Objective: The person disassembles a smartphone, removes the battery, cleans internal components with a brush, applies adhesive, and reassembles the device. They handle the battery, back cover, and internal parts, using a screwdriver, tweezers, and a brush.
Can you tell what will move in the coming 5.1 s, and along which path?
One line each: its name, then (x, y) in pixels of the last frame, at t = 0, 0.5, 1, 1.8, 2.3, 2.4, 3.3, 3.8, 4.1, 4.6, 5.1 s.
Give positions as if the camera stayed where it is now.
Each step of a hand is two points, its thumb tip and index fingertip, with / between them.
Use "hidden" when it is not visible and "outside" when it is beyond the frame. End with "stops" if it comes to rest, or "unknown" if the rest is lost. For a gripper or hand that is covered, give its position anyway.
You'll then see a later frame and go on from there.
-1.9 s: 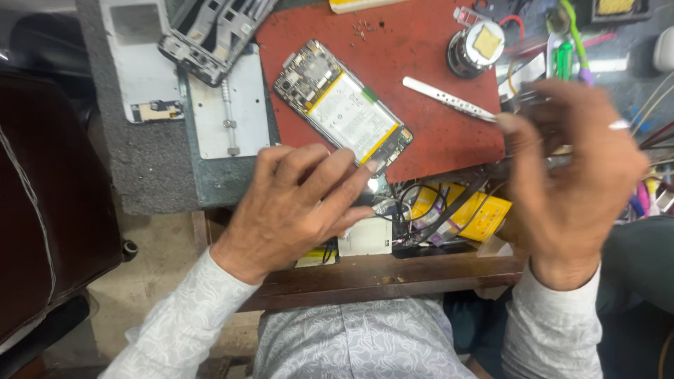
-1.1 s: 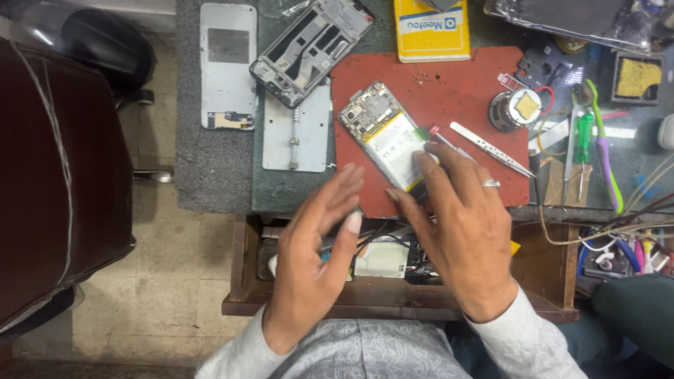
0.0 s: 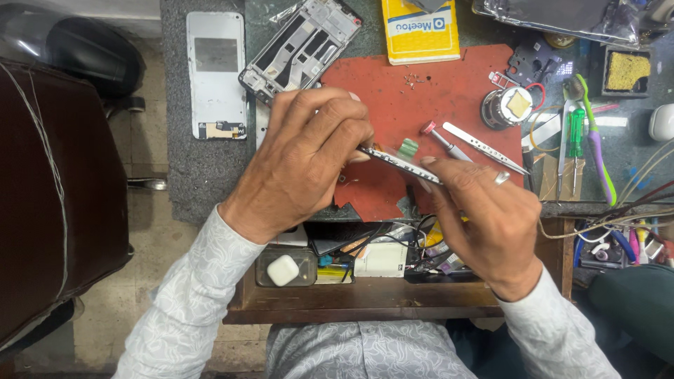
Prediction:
opened smartphone with yellow-edged battery: (398, 163) (373, 173) (350, 179) (352, 181) (354, 181) (353, 181) (361, 180) stops
left hand: (359, 150)/(362, 134) (352, 171)/(350, 156) (346, 169)/(344, 159) (347, 170)/(343, 159) (348, 170)/(343, 156) (347, 170)/(342, 156) (340, 169)/(346, 156) stops
right hand: (433, 181)/(433, 162) (395, 185)/(399, 174) (381, 187)/(382, 173) (386, 187)/(384, 174) (390, 185)/(388, 173) stops

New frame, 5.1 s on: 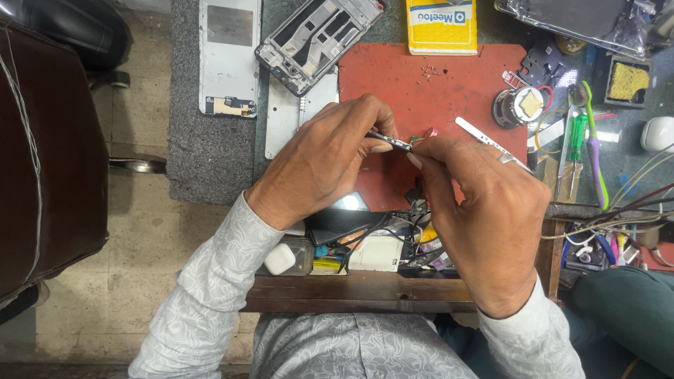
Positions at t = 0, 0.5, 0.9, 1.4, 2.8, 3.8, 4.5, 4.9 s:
opened smartphone with yellow-edged battery: (405, 146) (405, 146) (405, 144) (405, 144) (414, 182) (419, 186) stops
left hand: (361, 139)/(378, 124) (368, 138)/(377, 124) (368, 137)/(377, 122) (366, 135)/(377, 121) (370, 202)/(375, 153) (374, 205)/(389, 155) (377, 203)/(376, 190) (380, 205)/(376, 180)
right hand: (422, 158)/(423, 149) (423, 159)/(424, 148) (422, 158)/(423, 147) (422, 156)/(424, 145) (438, 202)/(433, 184) (454, 201)/(445, 188) (452, 200)/(447, 186) (449, 198)/(443, 185)

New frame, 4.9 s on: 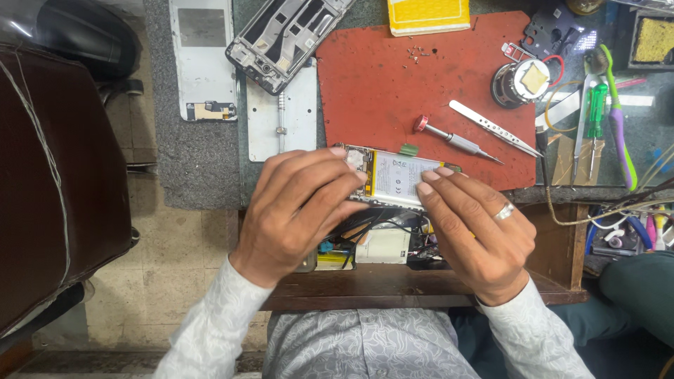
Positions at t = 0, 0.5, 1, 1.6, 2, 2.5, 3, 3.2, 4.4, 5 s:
opened smartphone with yellow-edged battery: (400, 179) (400, 200) (409, 212) (412, 206) (411, 178) (409, 173) (411, 169) (407, 164) (432, 151) (436, 156)
left hand: (358, 206)/(348, 181) (336, 239)/(341, 195) (355, 240)/(359, 196) (359, 232)/(363, 191) (368, 217)/(358, 201) (362, 194)/(364, 180) (368, 187)/(369, 174) (364, 176)/(370, 160) (385, 146)/(398, 134) (388, 148)/(399, 139)
right hand: (436, 194)/(425, 182) (437, 215)/(425, 210) (441, 231)/(430, 225) (446, 227)/(431, 219) (453, 184)/(442, 179) (446, 180)/(440, 172) (451, 175)/(443, 164) (440, 174)/(439, 161) (578, 115)/(580, 106) (585, 161)/(598, 155)

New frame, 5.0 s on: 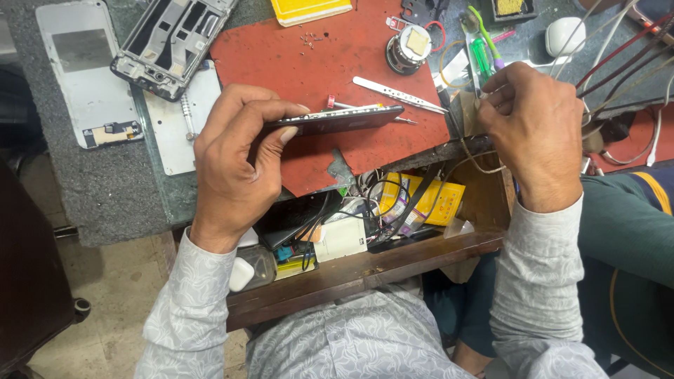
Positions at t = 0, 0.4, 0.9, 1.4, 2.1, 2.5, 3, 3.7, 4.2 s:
opened smartphone with yellow-edged battery: (337, 119) (330, 124) (318, 125) (312, 124) stops
long thin flat metal tool: (473, 65) (467, 70) (432, 81) (384, 67) (380, 73) (379, 76) (376, 77) (376, 74) (372, 70)
right hand: (484, 102)/(493, 94) (468, 104)/(490, 91) (405, 100)/(412, 85) (346, 92)/(351, 75) (340, 94)/(347, 78) (341, 96)/(346, 79) (337, 93)/(346, 77) (336, 92)/(342, 76) (333, 89)/(339, 76)

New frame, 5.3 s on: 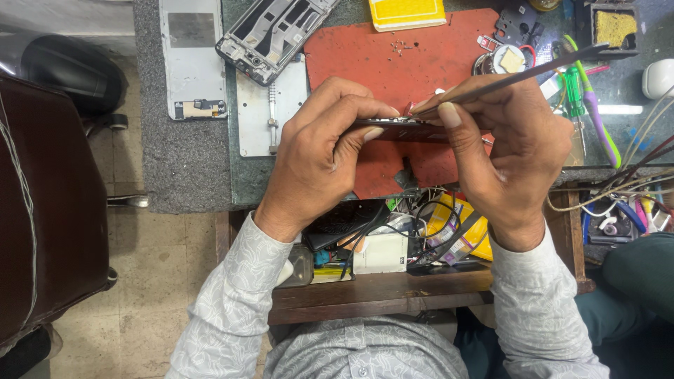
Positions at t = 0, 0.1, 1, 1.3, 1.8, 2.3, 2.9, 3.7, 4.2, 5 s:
opened smartphone with yellow-edged battery: (412, 130) (412, 130) (410, 130) (417, 130) (433, 132) (429, 136) (402, 134) (403, 137) (407, 130) (410, 135)
silver precision screwdriver with red cap: (410, 109) (410, 109) (410, 109) (410, 109) (410, 109) (410, 109) (410, 109) (478, 79) (479, 61) (491, 88)
long thin flat metal tool: (508, 81) (508, 81) (503, 80) (522, 77) (586, 91) (536, 110) stops
left hand: (380, 127)/(388, 112) (380, 127)/(388, 112) (377, 127)/(387, 112) (382, 127)/(393, 112) (381, 136)/(397, 119) (382, 144)/(398, 125) (359, 175)/(356, 134) (405, 173)/(398, 138) (358, 119)/(357, 78) (366, 127)/(360, 86)
right hand: (450, 101)/(460, 88) (450, 101)/(460, 88) (445, 100)/(457, 86) (465, 98)/(475, 86) (594, 130)/(601, 126) (476, 155)/(470, 117) (448, 171)/(438, 148) (473, 129)/(465, 102) (466, 120)/(471, 100) (491, 129)/(497, 103)

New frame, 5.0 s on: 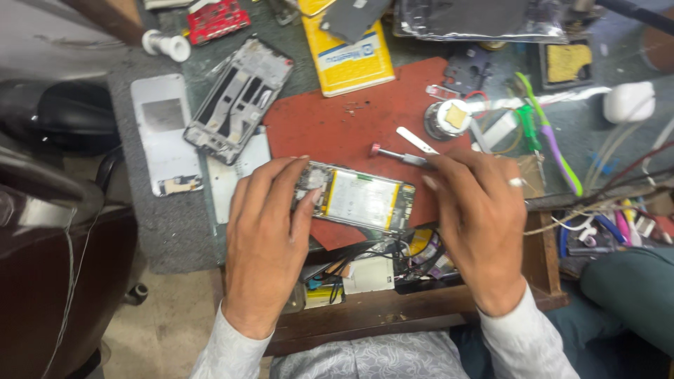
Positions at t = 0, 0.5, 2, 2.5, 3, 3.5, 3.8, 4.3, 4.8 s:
silver precision screwdriver with red cap: (413, 160) (504, 172) (515, 138) stops
left hand: (311, 196)/(301, 160) (321, 213)/(316, 181) (332, 199)/(318, 183) (338, 200)/(328, 183) (339, 197)/(329, 174) (334, 197)/(330, 180) (334, 189)/(330, 180) (336, 189)/(326, 186) (343, 190)/(330, 189)
right hand: (430, 181)/(431, 160) (496, 176)/(504, 166) (385, 226)/(402, 184) (379, 206)/(372, 188) (375, 190)/(366, 183) (369, 202)/(356, 187) (369, 196)/(356, 184) (367, 203)/(353, 187) (367, 197)/(361, 187)

